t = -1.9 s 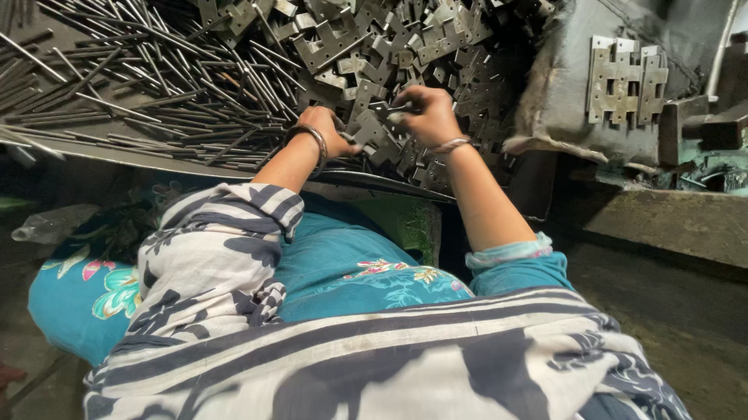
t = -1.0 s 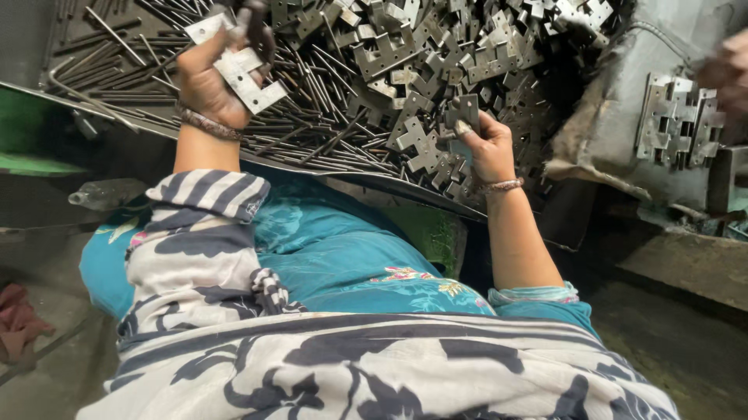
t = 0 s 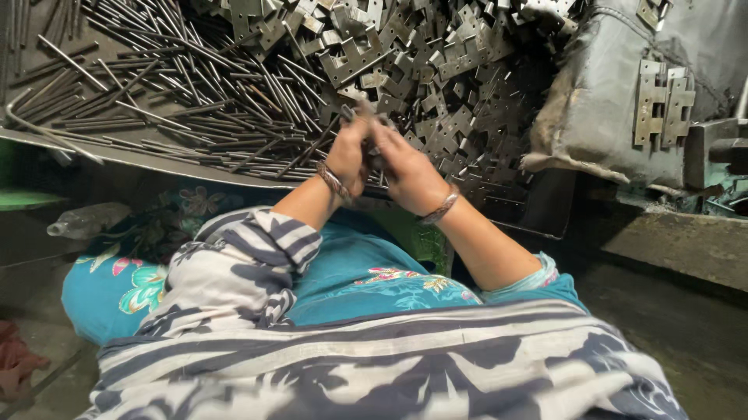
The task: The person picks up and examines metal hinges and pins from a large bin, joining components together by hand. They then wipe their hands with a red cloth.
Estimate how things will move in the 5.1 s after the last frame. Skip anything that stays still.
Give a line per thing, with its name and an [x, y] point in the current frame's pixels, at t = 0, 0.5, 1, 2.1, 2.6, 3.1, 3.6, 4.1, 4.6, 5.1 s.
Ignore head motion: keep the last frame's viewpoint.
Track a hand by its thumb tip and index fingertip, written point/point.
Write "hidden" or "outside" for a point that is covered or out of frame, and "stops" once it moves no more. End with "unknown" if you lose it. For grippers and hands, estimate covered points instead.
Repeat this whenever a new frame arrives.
notched steel hinge leaf: [374, 131] [428, 127] hidden hidden hidden hidden hidden hidden hidden hidden
notched steel hinge leaf: [363, 126] [417, 130] hidden hidden hidden hidden hidden hidden hidden hidden
notched steel hinge leaf: hidden hidden [375, 133] [280, 59] [318, 95] [373, 126] [662, 70] [647, 86] stops
notched steel hinge leaf: hidden hidden hidden [416, 124] [442, 118] [380, 129] [668, 71] [655, 88] stops
notched steel hinge leaf: hidden hidden hidden [348, 155] [348, 155] [364, 146] [374, 140] [345, 132] [316, 130] [302, 98]
notched steel hinge leaf: hidden hidden hidden hidden hidden hidden hidden [437, 116] [456, 119] [446, 101]
left hand: [359, 99]/[388, 122] [333, 102]/[308, 89] [378, 137]/[383, 126] [292, 51]/[298, 49] [324, 107]/[319, 94] [364, 94]/[392, 112] [364, 153]/[324, 123] [342, 130]/[335, 118] [314, 138]/[308, 127] [303, 64]/[319, 70]
right hand: [391, 164]/[375, 116] [445, 149]/[441, 117] [659, 102]/[687, 50] [421, 139]/[419, 115] [445, 119]/[442, 99] [397, 146]/[393, 90] [668, 100]/[690, 56] [429, 154]/[424, 117] [475, 114]/[480, 106] [451, 111]/[453, 86]

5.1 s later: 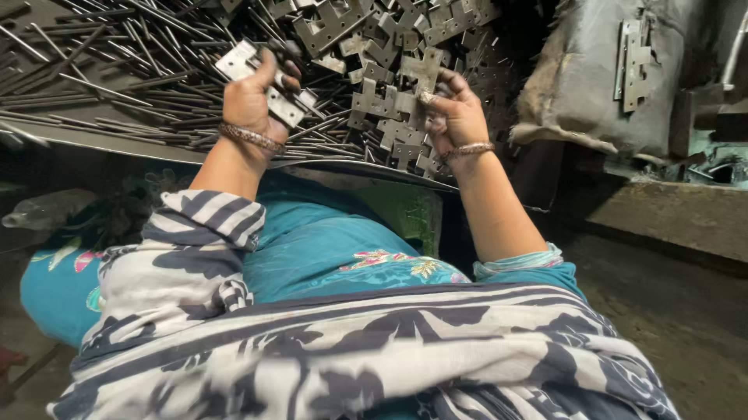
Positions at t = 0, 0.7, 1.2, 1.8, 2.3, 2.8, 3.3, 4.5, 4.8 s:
notched steel hinge leaf: [264, 84] [383, 88] [506, 76] [649, 61] hidden hidden hidden hidden hidden
notched steel hinge leaf: [421, 84] [396, 85] [511, 75] [657, 62] hidden hidden hidden hidden hidden
notched steel hinge leaf: hidden hidden [331, 8] [268, 68] [256, 79] [290, 104] [346, 93] [645, 30] hidden
notched steel hinge leaf: hidden hidden hidden hidden [410, 107] [315, 84] [354, 87] [654, 31] hidden
thin steel pin: hidden hidden [338, 27] [278, 90] [263, 105] [289, 114] hidden hidden hidden
left hand: [265, 48]/[283, 54] [358, 89]/[349, 72] [321, 44]/[297, 16] [228, 36]/[254, 45] [212, 49]/[219, 50] [262, 72]/[280, 74] [283, 62]/[320, 90] [324, 89]/[329, 81] [297, 112]/[284, 102]
right hand: [425, 95]/[427, 68] [408, 114]/[411, 71] [687, 86]/[738, 37] [421, 117]/[427, 66] [431, 111]/[428, 96] [354, 111]/[329, 81] [373, 118]/[363, 81] [480, 75]/[483, 39] [380, 74]/[374, 37]

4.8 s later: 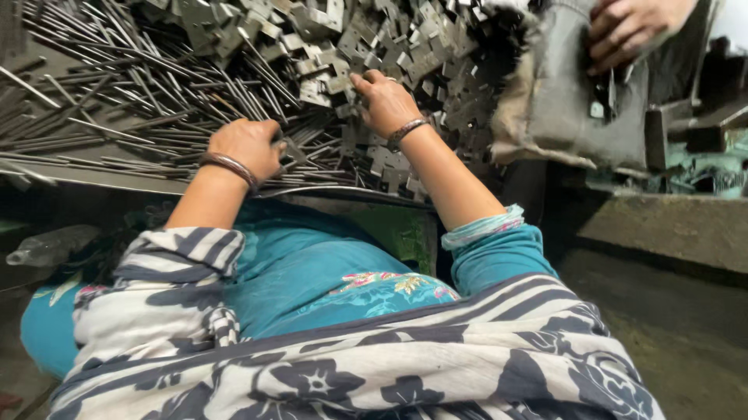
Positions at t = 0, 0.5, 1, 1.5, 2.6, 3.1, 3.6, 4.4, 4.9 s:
notched steel hinge leaf: [288, 147] [147, 97] [250, 138] [213, 94] [305, 150] [494, 78] [574, 98] hidden hidden
notched steel hinge leaf: hidden hidden [357, 59] [394, 107] [318, 155] [502, 77] [581, 98] hidden hidden
notched steel hinge leaf: hidden hidden hidden hidden hidden hidden [314, 149] [308, 147] [337, 121]
notched steel hinge leaf: hidden hidden hidden hidden hidden hidden hidden [444, 114] [345, 123]
left hand: [281, 150]/[269, 141] [139, 97]/[154, 80] [248, 150]/[244, 140] [228, 84]/[229, 80] [320, 135]/[339, 123] [328, 137]/[296, 104] [322, 167]/[314, 136] [293, 161]/[301, 149] [329, 99]/[355, 104]
right hand: [361, 109]/[354, 75] [354, 80]/[319, 39] [352, 62]/[356, 48] [402, 127]/[400, 104] [374, 132]/[376, 94] [500, 97]/[506, 86] [407, 139]/[403, 104] [450, 105]/[445, 89] [351, 158]/[350, 102]

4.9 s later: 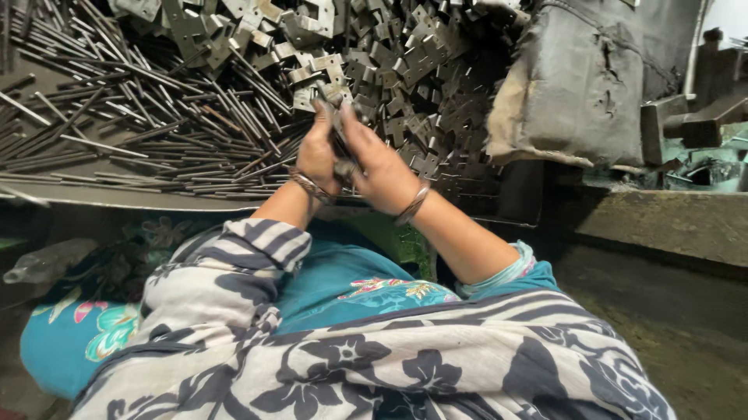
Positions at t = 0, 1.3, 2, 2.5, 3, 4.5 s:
notched steel hinge leaf: [335, 126] [591, 89] hidden hidden hidden hidden
notched steel hinge leaf: [344, 128] [599, 91] hidden hidden hidden hidden
notched steel hinge leaf: hidden [234, 85] [340, 151] [355, 116] [601, 75] [588, 82]
notched steel hinge leaf: hidden [409, 145] [407, 133] [365, 123] [609, 75] [598, 82]
notched steel hinge leaf: hidden hidden hidden hidden [331, 96] [251, 115]
left hand: [326, 104]/[352, 109] [262, 99]/[246, 61] [325, 167]/[337, 154] [352, 104]/[375, 123] [343, 129]/[350, 118] [262, 87]/[263, 86]
right hand: [349, 163]/[349, 107] [408, 154]/[399, 147] [407, 146]/[410, 131] [385, 162]/[366, 114] [592, 95]/[604, 55] [429, 124]/[431, 115]

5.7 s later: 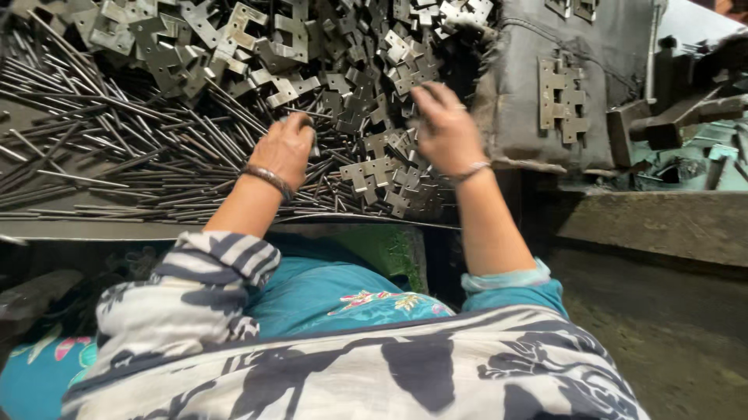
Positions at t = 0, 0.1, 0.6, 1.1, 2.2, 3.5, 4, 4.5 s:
notched steel hinge leaf: [309, 138] [291, 144] [179, 120] [294, 158] [433, 133] hidden hidden hidden
notched steel hinge leaf: hidden [378, 115] [373, 110] [368, 191] [442, 132] hidden hidden hidden
notched steel hinge leaf: hidden hidden hidden hidden hidden [148, 123] [228, 154] [215, 141]
notched steel hinge leaf: hidden hidden hidden hidden hidden [358, 105] [421, 169] [380, 150]
left hand: [298, 153]/[309, 135] [285, 165]/[295, 144] [181, 94]/[188, 77] [282, 158]/[283, 150] [343, 117]/[349, 82] [164, 115]/[162, 100] [247, 156]/[251, 153] [231, 124]/[245, 118]
right hand: [422, 127]/[420, 95] [377, 126]/[381, 92] [369, 113]/[373, 94] [390, 201]/[383, 186] [451, 145]/[446, 125] [357, 127]/[350, 100] [427, 136]/[408, 137] [372, 155]/[375, 125]

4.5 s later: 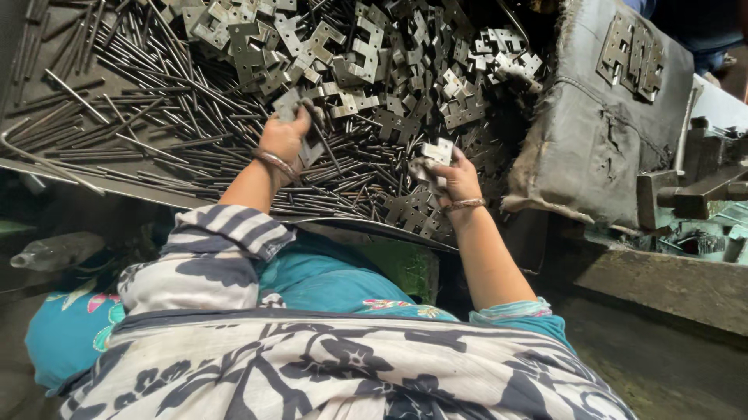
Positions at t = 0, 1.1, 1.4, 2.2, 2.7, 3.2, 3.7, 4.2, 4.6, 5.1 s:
notched steel hinge leaf: [298, 126] [603, 154] [603, 154] hidden hidden hidden hidden hidden hidden hidden
notched steel hinge leaf: [436, 161] [610, 154] [610, 154] hidden hidden hidden hidden hidden hidden hidden
notched steel hinge leaf: [351, 105] [353, 100] [333, 93] [338, 148] [392, 130] [612, 135] [587, 154] stops
notched steel hinge leaf: hidden hidden [461, 81] [450, 148] [405, 134] [618, 135] [595, 153] stops
notched steel hinge leaf: hidden hidden hidden hidden hidden [352, 103] [342, 146] [360, 152] [339, 152] [307, 152]
notched steel hinge leaf: hidden hidden hidden hidden hidden hidden [417, 140] [417, 141] [467, 178] [413, 154]
left hand: [311, 115]/[324, 112] [352, 146]/[357, 131] [348, 98]/[346, 94] [328, 168]/[332, 157] [392, 114]/[387, 130] [375, 135]/[360, 115] [328, 124]/[341, 130] [348, 156]/[349, 142] [330, 177]/[335, 169] [327, 145]/[331, 145]
right hand: [428, 165]/[433, 139] [549, 149]/[558, 116] [456, 114]/[448, 88] [467, 153]/[469, 136] [411, 160]/[416, 128] [602, 175]/[622, 141] [415, 142]/[424, 122] [412, 148]/[418, 128] [456, 172]/[460, 166] [417, 170]/[416, 131]

